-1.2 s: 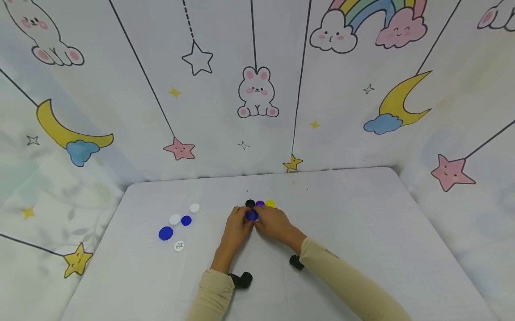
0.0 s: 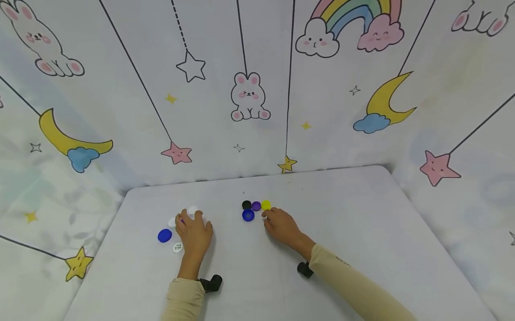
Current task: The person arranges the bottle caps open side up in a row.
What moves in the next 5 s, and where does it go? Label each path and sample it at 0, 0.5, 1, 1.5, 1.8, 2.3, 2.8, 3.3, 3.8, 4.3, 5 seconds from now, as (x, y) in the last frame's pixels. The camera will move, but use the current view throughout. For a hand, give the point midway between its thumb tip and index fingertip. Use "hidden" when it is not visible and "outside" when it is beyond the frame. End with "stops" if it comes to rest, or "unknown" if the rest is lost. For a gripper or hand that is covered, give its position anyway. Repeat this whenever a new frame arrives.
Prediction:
left hand: (206, 220) (200, 221) (192, 226) (188, 229) (189, 230) (190, 230) (192, 225) stops
right hand: (265, 221) (266, 222) (265, 224) (255, 228) (255, 230) (259, 232) (259, 235) (261, 237) (262, 238) (262, 239) (260, 235)

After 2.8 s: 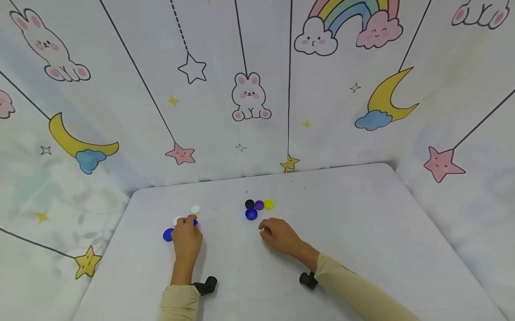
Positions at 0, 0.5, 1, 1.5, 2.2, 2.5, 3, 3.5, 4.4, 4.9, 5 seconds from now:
small blue bottle cap: (194, 223) (193, 223) (193, 222) (194, 223) (195, 225) (198, 225) (206, 223) (219, 220) (233, 215) (240, 215) (241, 215)
left hand: (196, 223) (195, 222) (195, 222) (196, 223) (198, 224) (201, 224) (209, 224) (223, 222) (236, 217) (242, 217) (244, 218)
right hand: (262, 233) (264, 235) (265, 236) (265, 236) (262, 233) (263, 233) (263, 233) (259, 229) (252, 219) stops

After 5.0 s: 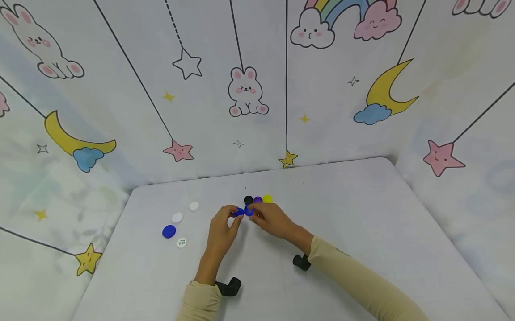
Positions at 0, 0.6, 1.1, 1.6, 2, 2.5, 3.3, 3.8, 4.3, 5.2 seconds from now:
small blue bottle cap: (239, 212) (249, 213) (255, 215) (259, 214) (260, 215) (261, 215) (260, 212) stops
left hand: (242, 214) (251, 214) (256, 214) (259, 215) (261, 217) (260, 219) (259, 216) (259, 216) (259, 216) (247, 212)
right hand: (250, 215) (253, 215) (257, 218) (261, 218) (262, 218) (262, 217) (261, 214) (263, 214) (265, 211) (273, 207)

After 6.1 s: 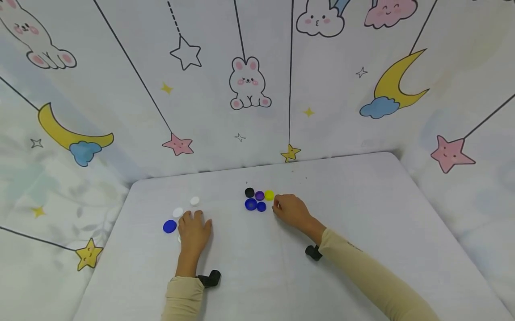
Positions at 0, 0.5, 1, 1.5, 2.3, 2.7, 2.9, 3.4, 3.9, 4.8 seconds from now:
large blue bottle cap: (170, 226) (170, 226) (169, 225) (174, 225) (179, 218) (182, 217) (185, 217) (191, 217) (199, 217) (219, 212)
left hand: (205, 218) (182, 219) (178, 226) (173, 226) (181, 216) (185, 215) (188, 215) (194, 215) (202, 215) (224, 211)

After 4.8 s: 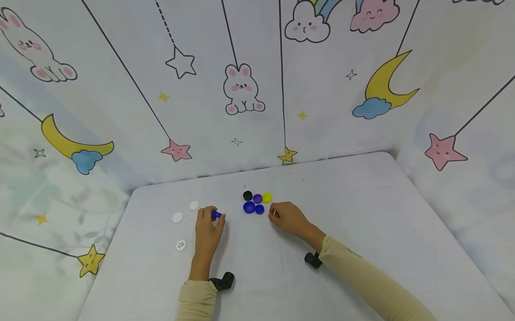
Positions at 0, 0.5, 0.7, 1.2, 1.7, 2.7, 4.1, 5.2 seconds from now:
large blue bottle cap: (216, 215) (227, 214) (229, 213) (237, 211) (248, 210) (257, 212) (266, 209) (271, 207)
left hand: (222, 214) (231, 215) (234, 214) (242, 213) (251, 211) (258, 213) (266, 211) (269, 209)
right hand: (270, 218) (264, 221) (264, 221) (260, 219) (259, 217) (260, 214) (268, 211) (273, 209)

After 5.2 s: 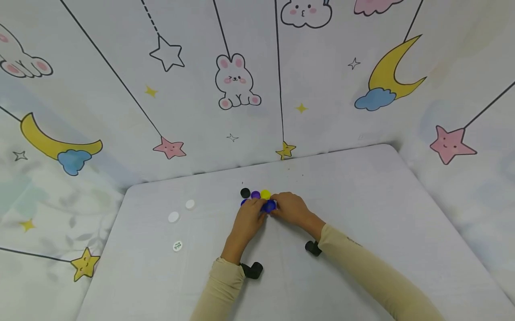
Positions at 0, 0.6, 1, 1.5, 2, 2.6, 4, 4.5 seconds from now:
white bottle cap with printed label: (177, 246) (177, 246) (177, 246) (177, 246) (177, 246) hidden (183, 238) (204, 224)
left hand: (267, 208) (268, 210) (268, 210) (268, 211) (248, 212) (192, 238) (186, 237) (211, 222)
right hand: (271, 208) (272, 208) (273, 208) (272, 204) (277, 198) (282, 195) (277, 200) (268, 206)

